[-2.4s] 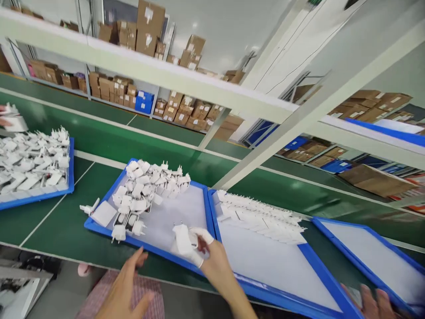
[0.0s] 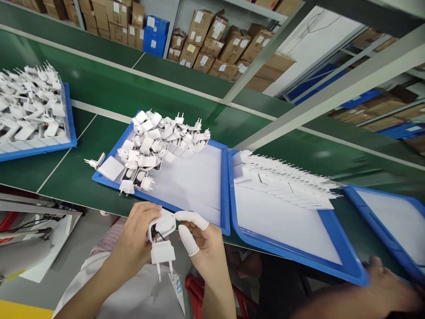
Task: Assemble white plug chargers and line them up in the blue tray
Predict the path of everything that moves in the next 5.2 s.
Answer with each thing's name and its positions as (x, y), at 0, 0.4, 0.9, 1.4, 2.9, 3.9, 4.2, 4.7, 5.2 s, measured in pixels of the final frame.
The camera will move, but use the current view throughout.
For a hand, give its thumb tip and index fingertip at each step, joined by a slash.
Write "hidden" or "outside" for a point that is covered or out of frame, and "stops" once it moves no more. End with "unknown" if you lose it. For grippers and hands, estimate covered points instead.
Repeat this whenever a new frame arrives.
white plug charger: (162, 234) (164, 237) (161, 242) (161, 241) (162, 230) (168, 237) (169, 239) (159, 236) (164, 239)
left hand: (158, 229)/(163, 217) (156, 223)/(159, 218) (159, 229)/(155, 227) (154, 227)/(158, 222) (152, 226)/(164, 219) (173, 255)/(167, 228) (175, 254)/(171, 247) (160, 247)/(156, 228) (168, 253)/(167, 228)
right hand: (179, 224)/(174, 218) (172, 243)/(176, 218) (173, 244)/(169, 227) (167, 244)/(164, 221) (170, 231)/(161, 221) (182, 237)/(180, 230) (183, 237)/(182, 235) (172, 243)/(168, 224) (174, 250)/(172, 226)

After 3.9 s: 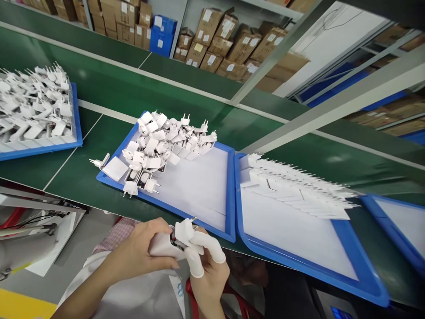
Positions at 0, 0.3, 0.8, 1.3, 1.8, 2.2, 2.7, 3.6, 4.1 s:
white plug charger: (171, 242) (173, 244) (162, 241) (167, 245) (167, 237) (154, 222) (158, 225) stops
left hand: (176, 261)/(171, 233) (178, 260)/(174, 253) (163, 252)/(159, 232) (171, 259)/(171, 233) (166, 244)/(172, 226) (150, 228)/(159, 212) (155, 215)/(157, 215) stops
right hand: (186, 243)/(184, 235) (187, 243)/(186, 241) (175, 249)/(172, 230) (177, 257)/(176, 232) (173, 249)/(164, 236) (157, 229)/(151, 219) (165, 220)/(160, 213) (164, 217)/(160, 218) (164, 216)/(162, 219)

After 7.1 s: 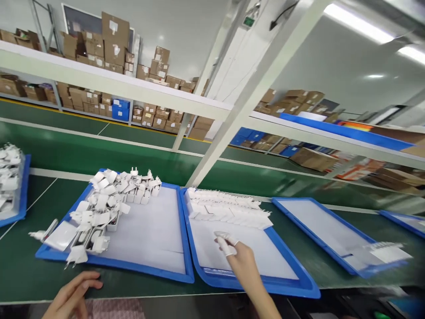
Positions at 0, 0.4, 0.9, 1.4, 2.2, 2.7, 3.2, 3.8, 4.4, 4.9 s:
white plug charger: hidden hidden (146, 190) (150, 196) (100, 318) outside outside outside outside outside
right hand: (217, 237)/(214, 237) (126, 232)/(131, 216) (132, 210)/(141, 195) (146, 194)/(149, 193) (124, 312)/(122, 281) outside/(122, 290) outside/(122, 293) outside/(119, 302) outside outside

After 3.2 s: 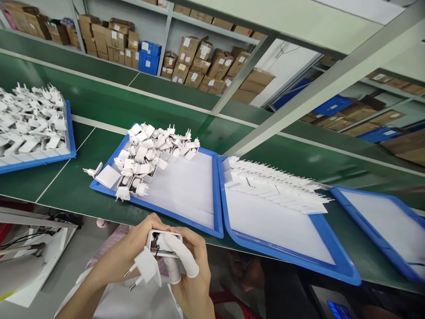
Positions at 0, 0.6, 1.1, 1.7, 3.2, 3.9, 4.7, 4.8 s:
white plug charger: (159, 250) (162, 256) (152, 274) outside (164, 247) (168, 227) (151, 219) (146, 222)
left hand: (160, 258)/(170, 235) (159, 259)/(173, 241) (151, 267)/(165, 248) outside (159, 240)/(168, 233) (168, 237)/(173, 225) (153, 229)/(162, 216) (143, 230)/(154, 212)
right hand: (170, 252)/(175, 232) (169, 254)/(171, 237) (161, 263)/(161, 252) outside (171, 232)/(171, 235) (177, 230)/(180, 220) (157, 232)/(155, 216) (151, 229)/(147, 216)

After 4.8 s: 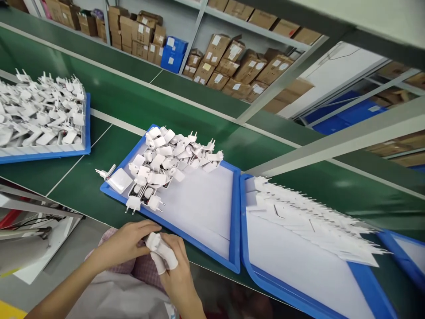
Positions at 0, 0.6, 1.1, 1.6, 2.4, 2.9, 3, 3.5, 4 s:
white plug charger: (154, 242) (156, 239) (155, 234) (157, 233) (156, 238) (196, 244) (208, 246) (261, 222) (258, 221)
left hand: (149, 247)/(163, 228) (153, 232)/(159, 233) (153, 230)/(159, 231) (154, 228)/(160, 231) (154, 228)/(157, 231) (138, 226)/(144, 222) (138, 225)/(144, 222) (137, 221)/(143, 219) (137, 221)/(143, 219)
right hand: (159, 248)/(156, 234) (164, 243)/(163, 231) (165, 240)/(162, 233) (162, 238)/(161, 235) (156, 248)/(156, 232) (203, 242)/(196, 236) (222, 245)/(214, 240) (265, 220)/(268, 220) (257, 221)/(262, 217)

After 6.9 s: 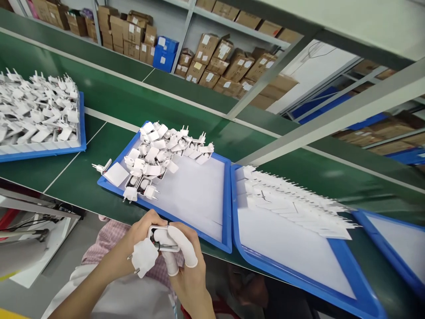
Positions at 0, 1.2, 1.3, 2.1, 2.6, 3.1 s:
white plug charger: (157, 244) (157, 243) (158, 241) (161, 233) (169, 230) (165, 231)
left hand: (155, 241)/(165, 228) (157, 240)/(164, 230) (156, 238)/(164, 229) (159, 232)/(161, 227) (159, 234)/(165, 223) (160, 238)/(163, 220)
right hand: (169, 243)/(168, 227) (165, 237)/(167, 225) (166, 236)/(166, 225) (165, 234)/(174, 223) (177, 236)/(188, 230) (182, 233)/(180, 234)

